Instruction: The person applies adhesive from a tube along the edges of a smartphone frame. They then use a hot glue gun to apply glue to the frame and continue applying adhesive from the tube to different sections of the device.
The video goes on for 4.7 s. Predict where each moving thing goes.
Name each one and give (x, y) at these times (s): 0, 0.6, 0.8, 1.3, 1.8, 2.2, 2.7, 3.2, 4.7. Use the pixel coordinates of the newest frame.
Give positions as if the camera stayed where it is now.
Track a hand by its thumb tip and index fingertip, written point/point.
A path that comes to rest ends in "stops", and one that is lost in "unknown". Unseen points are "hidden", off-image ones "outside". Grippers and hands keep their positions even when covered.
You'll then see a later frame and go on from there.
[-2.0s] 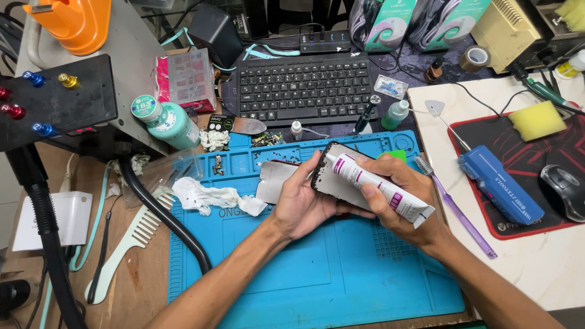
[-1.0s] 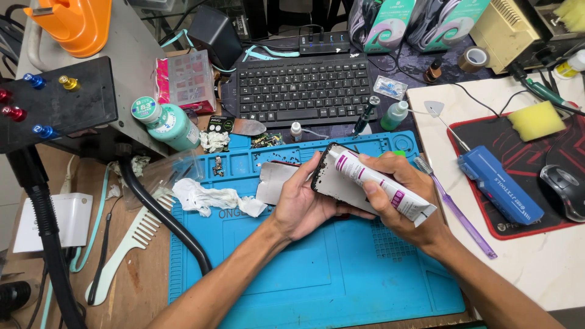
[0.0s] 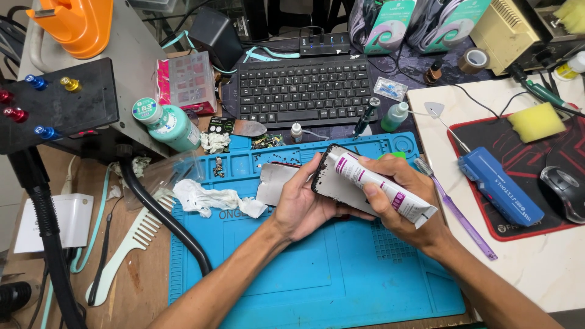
white and purple adhesive tube: (382, 188) (383, 188) (384, 188) (386, 188) (385, 187) (385, 187) (384, 187) (384, 190) (386, 225)
left hand: (317, 153)/(362, 164) (317, 152)/(363, 164) (317, 154)/(361, 147) (319, 153)/(368, 155) (320, 153)/(366, 162) (320, 152)/(366, 162) (319, 152)/(367, 159) (318, 153)/(369, 153) (295, 143)/(350, 142)
right hand: (368, 184)/(364, 165) (370, 183)/(366, 163) (374, 184)/(369, 164) (375, 182)/(372, 161) (370, 182)/(367, 160) (371, 183)/(367, 160) (372, 184)/(369, 163) (370, 186)/(369, 167) (367, 229)/(370, 197)

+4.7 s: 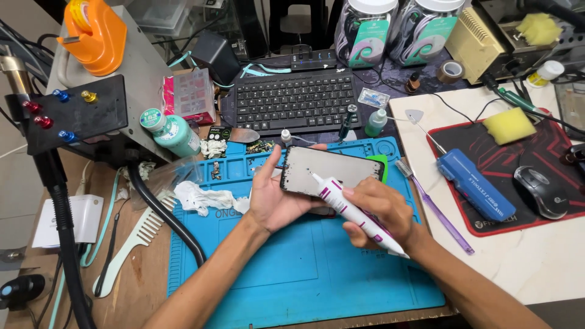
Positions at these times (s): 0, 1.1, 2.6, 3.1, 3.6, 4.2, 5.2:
black and gray smartphone frame: (331, 175) (323, 207) (327, 213) (327, 213) (327, 213) (321, 208) (313, 203)
white and purple adhesive tube: (358, 216) (378, 185) (378, 193) (377, 193) (385, 189) (392, 100) (366, 98)
left hand: (278, 145)/(329, 144) (305, 184)/(332, 180) (307, 187)/(336, 163) (307, 187)/(337, 162) (307, 186)/(337, 160) (302, 177)/(336, 164) (290, 177)/(331, 168)
right hand: (342, 219)/(344, 191) (361, 185)/(361, 162) (364, 191)/(360, 171) (362, 193)/(359, 172) (371, 189)/(372, 162) (385, 101)/(389, 81) (370, 105)/(366, 78)

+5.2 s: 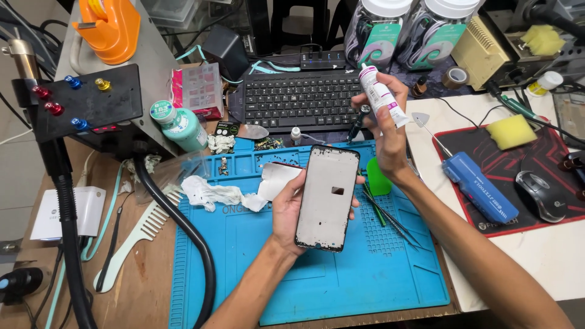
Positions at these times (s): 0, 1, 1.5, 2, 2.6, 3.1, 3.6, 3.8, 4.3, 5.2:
black and gray smartphone frame: (327, 198) (345, 186) (343, 186) (344, 190) stops
white and purple adhesive tube: (382, 97) (426, 166) (393, 200) (407, 183) stops
left hand: (305, 172)/(347, 164) (336, 156)/(359, 148) (329, 155)/(357, 149) (337, 160)/(376, 168) (339, 160)/(379, 170) (340, 159)/(379, 171) (336, 160)/(378, 172) (339, 160)/(379, 172) stops
right hand: (387, 104)/(382, 77) (420, 165)/(425, 135) (375, 201)/(381, 180) (396, 176)/(398, 163) (395, 176)/(396, 164) (396, 177)/(396, 165) (395, 177)/(394, 165) (394, 178)/(393, 166) stops

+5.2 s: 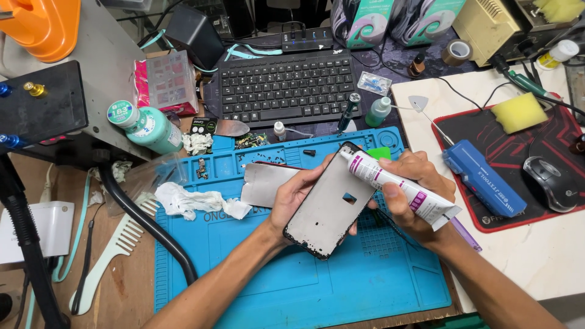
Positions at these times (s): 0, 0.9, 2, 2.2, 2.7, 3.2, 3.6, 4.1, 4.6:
black and gray smartphone frame: (333, 200) (333, 200) (332, 198) (333, 190) (339, 187) stops
white and purple adhesive tube: (400, 188) (399, 189) (395, 198) (381, 215) (349, 237) (348, 237) (349, 237) (350, 234) (353, 232)
left hand: (325, 163)/(372, 180) (323, 164)/(368, 176) (322, 163)/(362, 163) (322, 160)/(354, 159) (325, 159)/(344, 148) stops
right hand: (386, 183)/(384, 166) (385, 184)/(383, 168) (378, 194)/(378, 175) (363, 216)/(362, 196) (333, 236)/(325, 216) (332, 235)/(325, 215) (333, 234)/(325, 216) (334, 230)/(326, 212) (337, 228)/(329, 210)

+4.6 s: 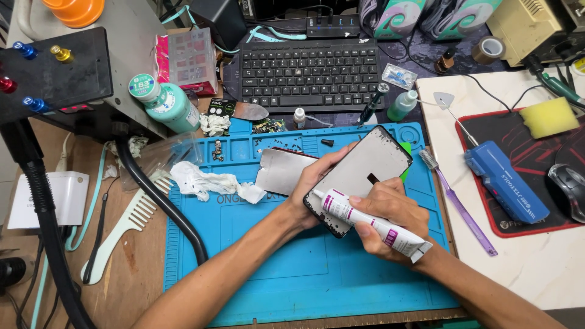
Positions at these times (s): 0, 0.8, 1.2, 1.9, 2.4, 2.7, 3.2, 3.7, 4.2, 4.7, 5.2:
white and purple adhesive tube: (373, 225) (374, 223) (375, 223) (375, 223) (378, 221) (378, 220) (381, 217) stops
right hand: (357, 220)/(350, 201) (356, 218)/(351, 199) (359, 218)/(353, 198) (359, 217)/(354, 199) (362, 215)/(358, 196) (361, 216)/(355, 198) (364, 214)/(360, 194) stops

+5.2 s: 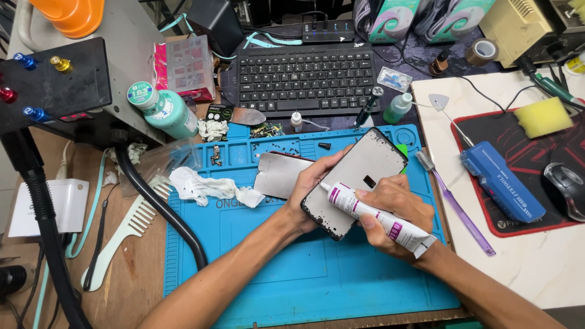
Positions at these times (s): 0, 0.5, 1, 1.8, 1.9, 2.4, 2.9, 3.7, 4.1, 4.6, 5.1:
white and purple adhesive tube: (378, 218) (379, 218) (381, 215) (384, 212) (382, 214) (386, 210) (386, 212) (419, 183) (427, 179) stops
left hand: (344, 146)/(368, 145) (343, 149)/(367, 145) (344, 146)/(370, 143) (347, 146)/(374, 148) (347, 146)/(375, 149) (346, 146)/(373, 150) (349, 147)/(377, 152) (350, 150)/(380, 159) (355, 151)/(386, 162) (352, 152)/(387, 167) (351, 154)/(389, 169)
right hand: (362, 213)/(359, 193) (363, 213)/(358, 194) (364, 209)/(360, 189) (368, 206)/(367, 189) (367, 207)/(364, 189) (369, 204)/(366, 186) (369, 205)/(368, 187) (408, 176)/(409, 161) (421, 166)/(423, 154) (416, 169)/(417, 157) (417, 169)/(416, 158)

